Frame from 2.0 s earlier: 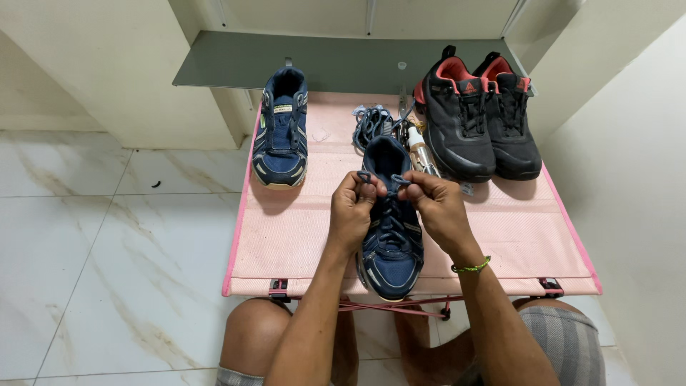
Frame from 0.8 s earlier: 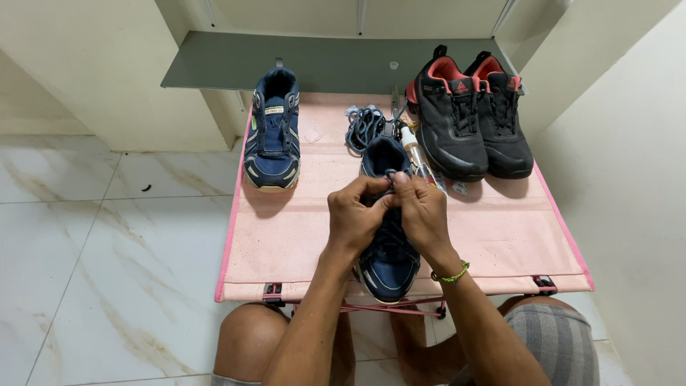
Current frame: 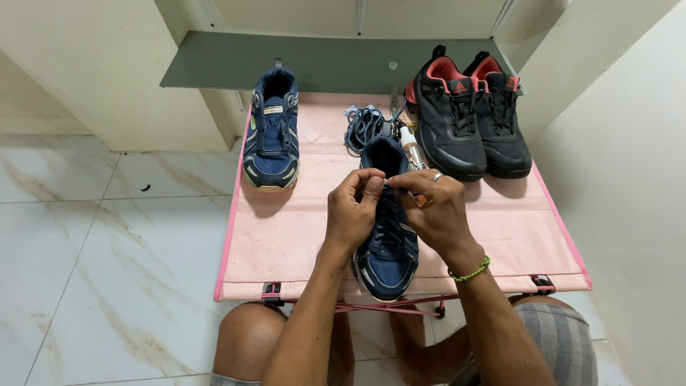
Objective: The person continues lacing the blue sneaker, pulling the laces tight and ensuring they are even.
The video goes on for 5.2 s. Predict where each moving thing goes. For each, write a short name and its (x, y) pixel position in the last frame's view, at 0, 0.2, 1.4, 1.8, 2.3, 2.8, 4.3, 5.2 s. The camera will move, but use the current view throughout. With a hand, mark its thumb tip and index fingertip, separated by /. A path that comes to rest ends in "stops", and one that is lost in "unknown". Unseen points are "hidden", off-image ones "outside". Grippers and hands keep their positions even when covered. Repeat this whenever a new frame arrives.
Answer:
left hand: (377, 176)/(381, 175) (374, 173)/(386, 170) (382, 188)/(385, 185) (376, 187)/(379, 191) (350, 181)/(350, 179) (360, 182)/(364, 168) (377, 191)/(372, 182) (366, 185)/(361, 193)
right hand: (392, 188)/(386, 182) (392, 182)/(385, 185) (392, 184)/(391, 197) (388, 190)/(397, 195) (401, 191)/(409, 195) (400, 193)/(406, 189) (398, 198)/(397, 180) (409, 190)/(404, 191)

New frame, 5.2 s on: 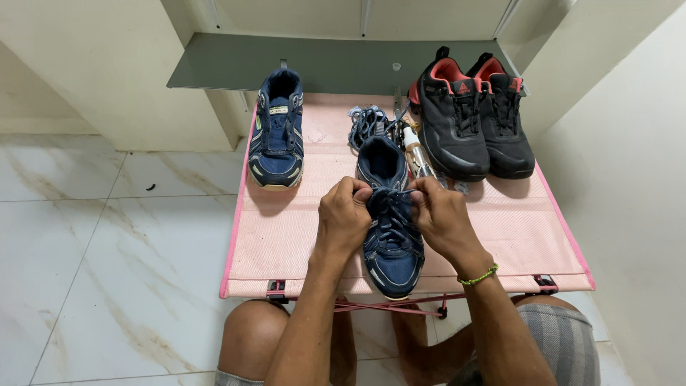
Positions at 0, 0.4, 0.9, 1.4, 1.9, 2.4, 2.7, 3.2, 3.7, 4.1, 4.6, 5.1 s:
left hand: (370, 184)/(366, 192) (359, 184)/(359, 197) (360, 175)/(362, 184) (377, 181)/(375, 182) (363, 181)/(366, 192) (380, 186)/(379, 175) (375, 181)/(369, 190) (368, 182)/(367, 187) (383, 188)/(376, 184) (401, 210)/(382, 175) (379, 191)/(378, 177) (370, 183)/(367, 190)
right hand: (413, 190)/(408, 191) (425, 190)/(420, 190) (415, 186)/(415, 199) (396, 201)/(398, 180) (404, 196)/(401, 199) (387, 204)/(396, 196) (391, 197)/(397, 199) (402, 200)/(403, 198) (400, 204)/(403, 196) (406, 193)/(399, 171) (400, 195)/(394, 173) (402, 196)/(405, 197)

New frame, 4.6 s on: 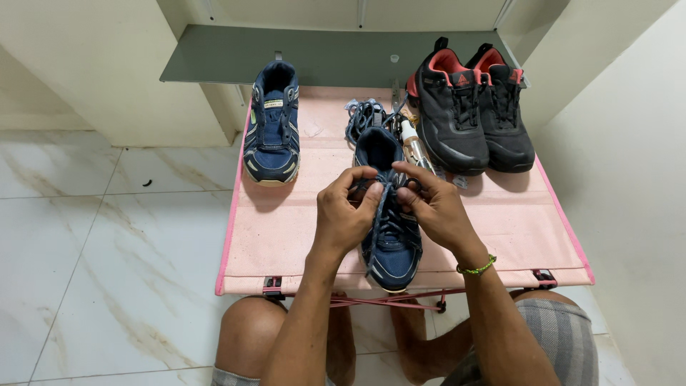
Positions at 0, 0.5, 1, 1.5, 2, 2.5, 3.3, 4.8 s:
left hand: (377, 186)/(375, 172) (368, 178)/(365, 185) (371, 183)/(366, 189) (366, 187)/(364, 189) (363, 186)/(360, 188) (380, 187)/(373, 182) (368, 181)/(367, 191) (371, 182)/(369, 189)
right hand: (399, 191)/(393, 168) (400, 192)/(404, 192) (407, 189)/(408, 188) (403, 193)/(404, 192) (408, 202)/(410, 201) (407, 195)/(409, 182) (402, 193)/(399, 199) (397, 194)/(395, 189)

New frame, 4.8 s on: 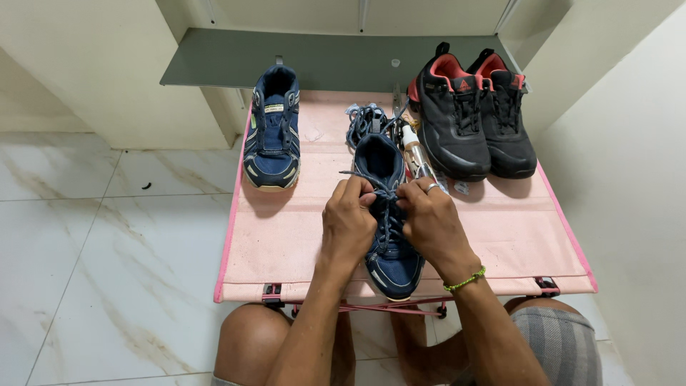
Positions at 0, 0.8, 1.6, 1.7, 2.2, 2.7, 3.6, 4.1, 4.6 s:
navy blue sneaker with laces: (388, 219) (383, 220) (374, 221) stops
small orange spray bottle: (419, 160) (419, 160) (419, 160) (419, 160) (419, 160) (419, 160) (409, 144) (404, 138) (392, 141)
left hand: (373, 188)/(372, 195) (358, 184)/(361, 186) (369, 201)/(365, 206) (364, 199)/(360, 205) (378, 205)/(346, 178) (376, 204)/(346, 176) (376, 204)/(347, 176) (376, 202)/(357, 172) (374, 202)/(345, 173)
right hand: (399, 200)/(397, 195) (394, 202)/(393, 201) (386, 204)/(391, 207) (383, 207)/(386, 208) (388, 202)/(385, 204) (385, 204)/(385, 208) (396, 162)/(415, 131) (397, 169)/(402, 126) (412, 159)/(368, 140)

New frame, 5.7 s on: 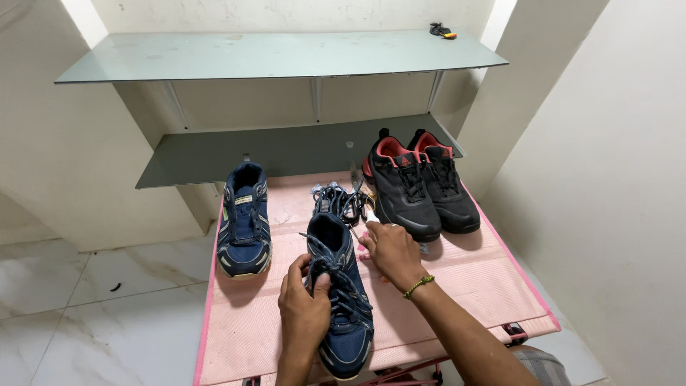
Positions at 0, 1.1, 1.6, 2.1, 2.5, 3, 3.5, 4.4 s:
navy blue sneaker with laces: (339, 295) (339, 296) (337, 294) (337, 295) (340, 294) (340, 296) (336, 293) (307, 240)
small orange spray bottle: (374, 226) (359, 247) stops
small white sachet: hidden (387, 248) (337, 224) (334, 230) (332, 235) (329, 241) (283, 174) (283, 174)
left hand: (323, 277)/(309, 257) (319, 279)/(314, 262) (318, 280)/(314, 252) (318, 276)/(310, 265) (318, 276)/(311, 269) (319, 278)/(312, 270) (307, 284)/(301, 270) (243, 282)/(243, 278)
right hand: (363, 238)/(368, 234) (408, 262)/(406, 269) (357, 224)/(341, 218) (337, 224)/(320, 223) (319, 225)/(319, 224) (322, 210)/(314, 215) (318, 281)/(333, 245) (291, 231)/(306, 203)

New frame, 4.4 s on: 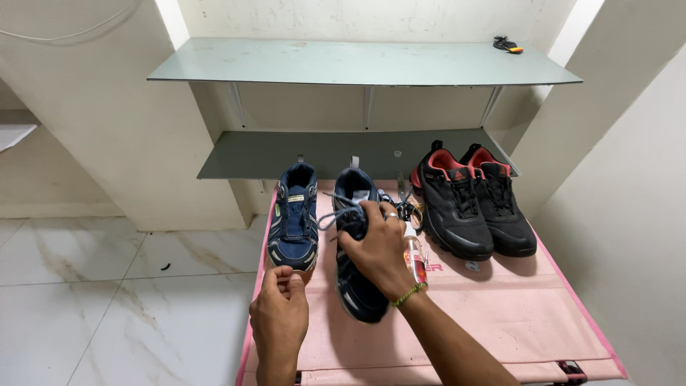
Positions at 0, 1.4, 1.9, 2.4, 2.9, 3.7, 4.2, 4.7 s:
navy blue sneaker with laces: (359, 244) (332, 207) (341, 212) stops
navy blue sneaker without laces: (294, 218) (294, 218) (293, 215) (298, 208) (349, 239) (400, 296) (402, 299) (404, 302)
left hand: (294, 278)/(293, 274) (289, 282)/(290, 279) (282, 279)/(279, 270) (275, 271)/(268, 253) (318, 272)/(314, 252) (375, 304)/(378, 275) (387, 297)/(382, 277) (405, 293)/(396, 263)
right hand: (343, 234)/(358, 208) (321, 210)/(326, 196) (267, 223)/(276, 199) (284, 205)/(274, 194) (339, 235)/(327, 219) (389, 288)/(379, 275) (395, 280)/(392, 261) (413, 283)/(406, 267)

